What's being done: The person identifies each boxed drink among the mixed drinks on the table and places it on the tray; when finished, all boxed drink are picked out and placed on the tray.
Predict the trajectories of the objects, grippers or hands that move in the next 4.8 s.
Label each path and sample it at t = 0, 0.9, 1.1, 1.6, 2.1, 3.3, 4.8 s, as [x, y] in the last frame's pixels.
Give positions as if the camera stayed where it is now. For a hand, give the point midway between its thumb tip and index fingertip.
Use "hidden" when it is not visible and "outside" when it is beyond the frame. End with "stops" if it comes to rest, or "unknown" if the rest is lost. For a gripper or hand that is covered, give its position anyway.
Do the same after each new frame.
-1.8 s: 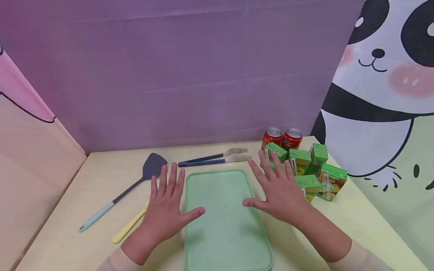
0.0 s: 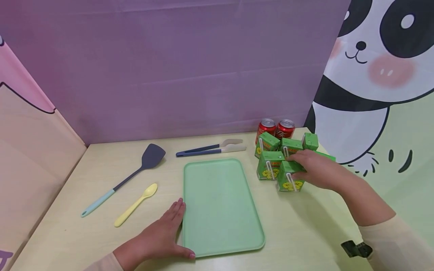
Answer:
green juice box with yellow flowers: hidden [230, 159] [216, 159] [200, 162] stops
green juice box with yellow flowers: [270, 166] [270, 166] [270, 166] [270, 166] [270, 166] [268, 166] [231, 159]

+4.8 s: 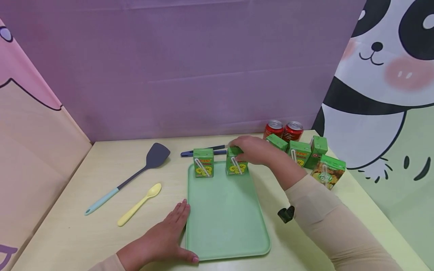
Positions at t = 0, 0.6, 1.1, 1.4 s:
right hand: [240, 154] [240, 153] [263, 136] [273, 135]

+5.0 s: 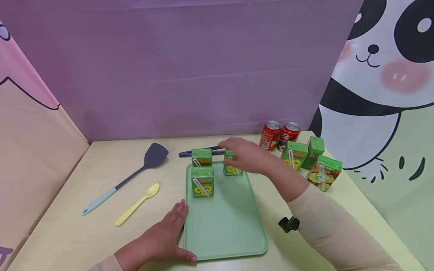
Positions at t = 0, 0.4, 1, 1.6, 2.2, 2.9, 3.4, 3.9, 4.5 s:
green juice box with yellow flowers: [294, 156] [294, 156] [292, 156] [289, 156] [270, 162] [242, 179] stops
right hand: [230, 155] [268, 138] [294, 145] [292, 149] [273, 155] [246, 171] [241, 173] [243, 170] [290, 150]

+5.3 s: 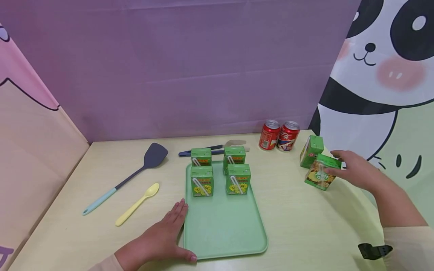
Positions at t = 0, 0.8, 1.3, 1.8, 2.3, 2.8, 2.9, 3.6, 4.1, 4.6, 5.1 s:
larger green and orange drink carton: [323, 172] [322, 173] [312, 172] [293, 180] [268, 194] [241, 210] [237, 212] [205, 213] stops
right hand: [330, 161] [327, 165] [317, 164] [299, 172] [275, 186] [246, 200] [243, 202] [213, 205] [210, 204] [219, 194] [276, 142]

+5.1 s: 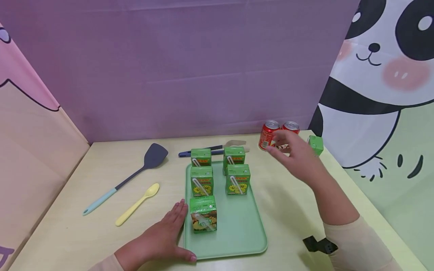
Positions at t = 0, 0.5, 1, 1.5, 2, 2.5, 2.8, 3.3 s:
green juice box with yellow flowers: [315, 147] [315, 147] [311, 152] [311, 153] [306, 150] [295, 154] [284, 164] [264, 187]
right hand: [275, 141] [316, 131] [320, 144] [321, 145] [316, 141] [303, 145] [292, 154] [273, 177]

